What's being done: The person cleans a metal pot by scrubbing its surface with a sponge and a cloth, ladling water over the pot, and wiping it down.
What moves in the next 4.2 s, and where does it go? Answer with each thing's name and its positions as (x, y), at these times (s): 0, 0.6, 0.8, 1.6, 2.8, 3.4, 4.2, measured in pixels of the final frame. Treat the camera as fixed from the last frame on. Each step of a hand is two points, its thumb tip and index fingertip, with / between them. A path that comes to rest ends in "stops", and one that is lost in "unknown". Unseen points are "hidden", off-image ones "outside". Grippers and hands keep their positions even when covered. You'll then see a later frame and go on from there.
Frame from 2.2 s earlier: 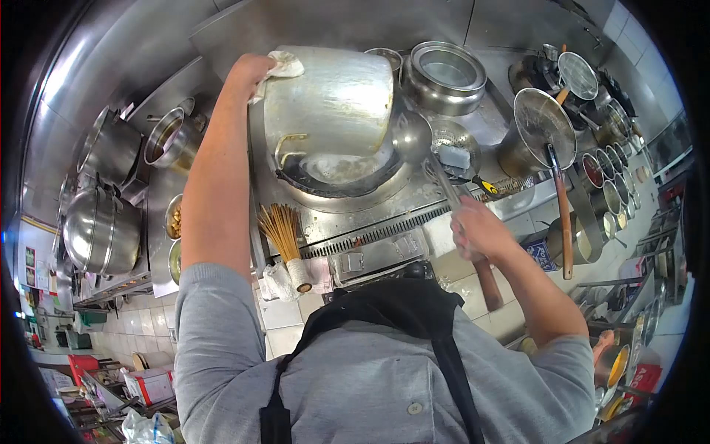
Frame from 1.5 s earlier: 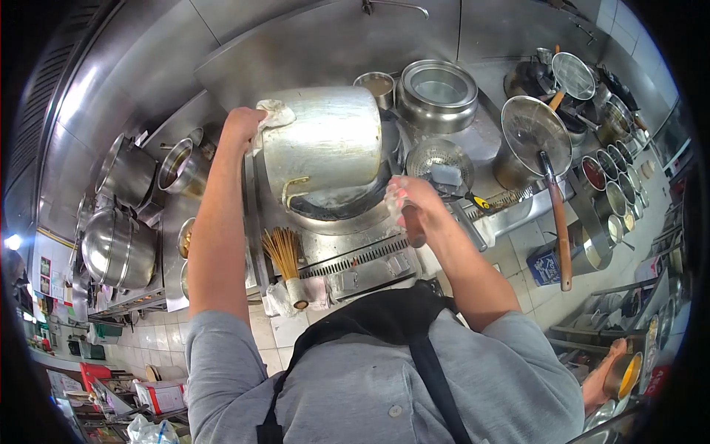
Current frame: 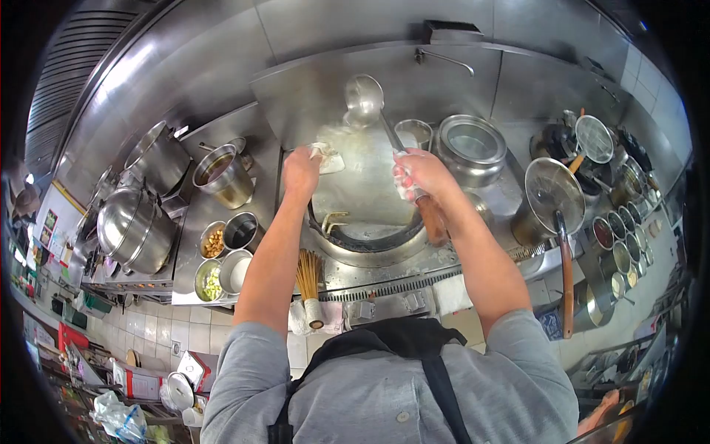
large aluminum stockpot: (362, 175) (363, 172) (363, 172) (363, 172) (381, 174) stops
long steel ladle with wooden handle: (392, 137) (513, 226) (516, 234) (513, 247) stops
white cloth: (327, 159) (286, 196) (285, 228) (283, 171) (359, 155) (335, 171) (340, 162)
blue and green sponge: (468, 226) (468, 226) (468, 226) (480, 193) (440, 191) (437, 179) (431, 143)
left hand: (318, 157)/(308, 155) (273, 190)/(281, 187) (277, 223)/(288, 213) (270, 162)/(276, 159) (355, 148)/(350, 151) (333, 163)/(328, 165) (336, 164)/(330, 165)
right hand: (394, 159)/(396, 163) (513, 252)/(518, 236) (520, 257)/(524, 240) (483, 200)/(487, 190) (448, 194)/(454, 178) (443, 183)/(448, 168) (429, 151)/(443, 147)

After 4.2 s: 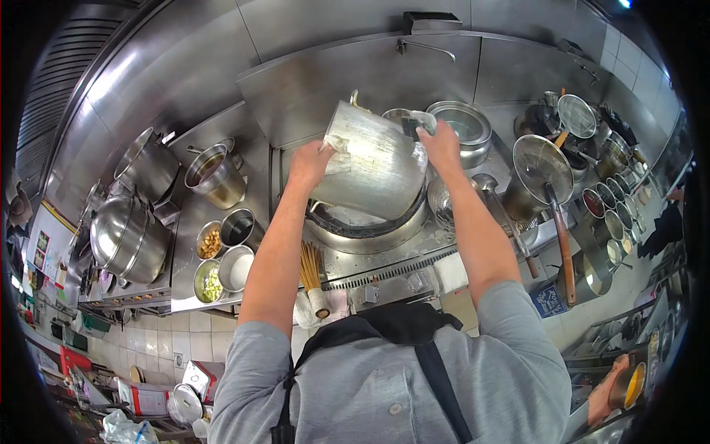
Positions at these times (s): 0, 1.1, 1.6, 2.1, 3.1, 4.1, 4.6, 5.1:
white cloth: (335, 147) (336, 157) (340, 158) (338, 158) (329, 144) (365, 144) (275, 133) (330, 141)
blue and green sponge: (422, 123) (351, 135) (392, 113) (370, 117) (356, 133) (363, 117) stops
left hand: (332, 148)/(325, 151) (332, 154)/(328, 155) (333, 159)/(328, 161) (330, 154)/(328, 156) (328, 152)/(324, 149) (355, 145)/(354, 138) (266, 136)/(264, 138) (320, 148)/(313, 151)
right hand: (421, 130)/(433, 127) (364, 134)/(363, 126) (384, 121)/(391, 118) (380, 109)/(377, 113) (361, 134)/(374, 135) (393, 125)/(394, 116) (374, 151)/(371, 122) (360, 145)/(372, 131)

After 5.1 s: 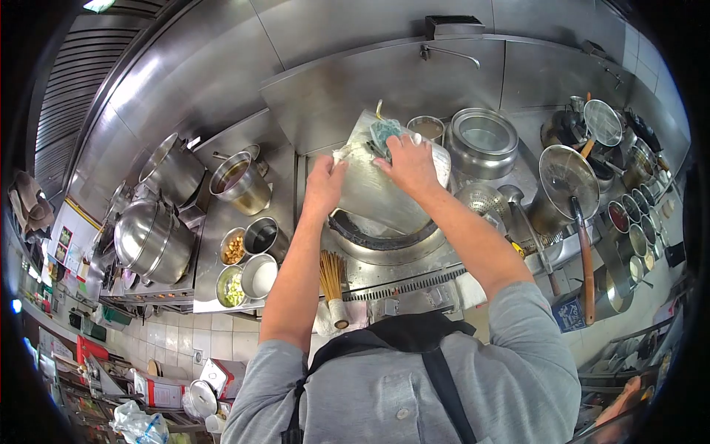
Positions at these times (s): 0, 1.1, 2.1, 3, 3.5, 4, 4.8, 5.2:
white cloth: (352, 155) (342, 152) (350, 156) (345, 152) (356, 156) (361, 166) (369, 175) (373, 178)
blue and green sponge: (386, 135) (370, 156) (391, 160) (405, 140) (407, 139) (413, 132) (378, 128) (374, 127)
left hand: (341, 163)/(335, 165) (349, 151)/(356, 150) (356, 161)/(357, 157) (349, 154)/(342, 156) (353, 160)/(351, 165) (359, 175)/(357, 179) (369, 183)/(364, 188) (372, 186)/(366, 192)
right hand: (383, 160)/(394, 146) (363, 190)/(378, 157) (410, 163)/(410, 144) (416, 146)/(416, 137) (412, 150)/(418, 138) (412, 144)/(409, 138) (388, 143)/(382, 127) (384, 139)/(378, 127)

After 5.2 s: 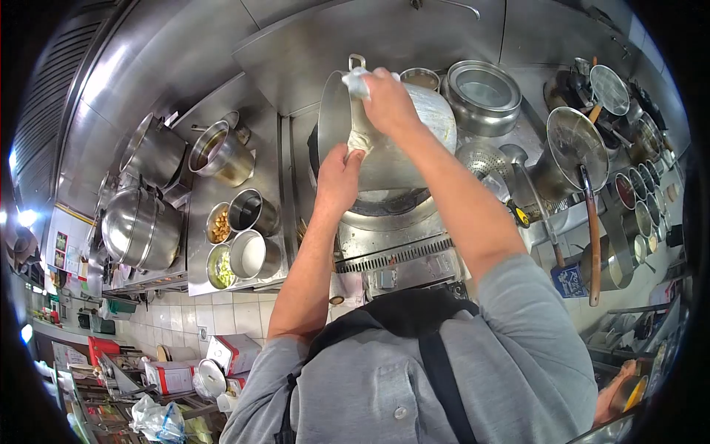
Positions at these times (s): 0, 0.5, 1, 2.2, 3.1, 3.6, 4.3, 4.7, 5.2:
white cloth: (359, 142) (360, 155) (363, 148) (372, 157) (370, 162) (364, 164) (361, 166) (368, 181) (359, 172)
blue and green sponge: (358, 82) (360, 131) (350, 91) (392, 110) (381, 111) (360, 105) (358, 110) (439, 109) (403, 102)
left hand: (359, 152)/(353, 158) (360, 154)/(356, 161) (362, 158)/(357, 165) (371, 166)/(368, 168) (370, 171)/(360, 179) (362, 174)/(356, 179) (361, 175)/(353, 180) (365, 189)/(359, 190) (358, 183)/(353, 183)
right hand: (371, 96)/(363, 82) (373, 135)/(362, 120) (363, 110)/(356, 89) (401, 121)/(399, 109) (394, 130)/(384, 107) (374, 128)/(369, 107) (372, 130)/(368, 110) (441, 121)/(441, 109) (415, 110)/(417, 106)

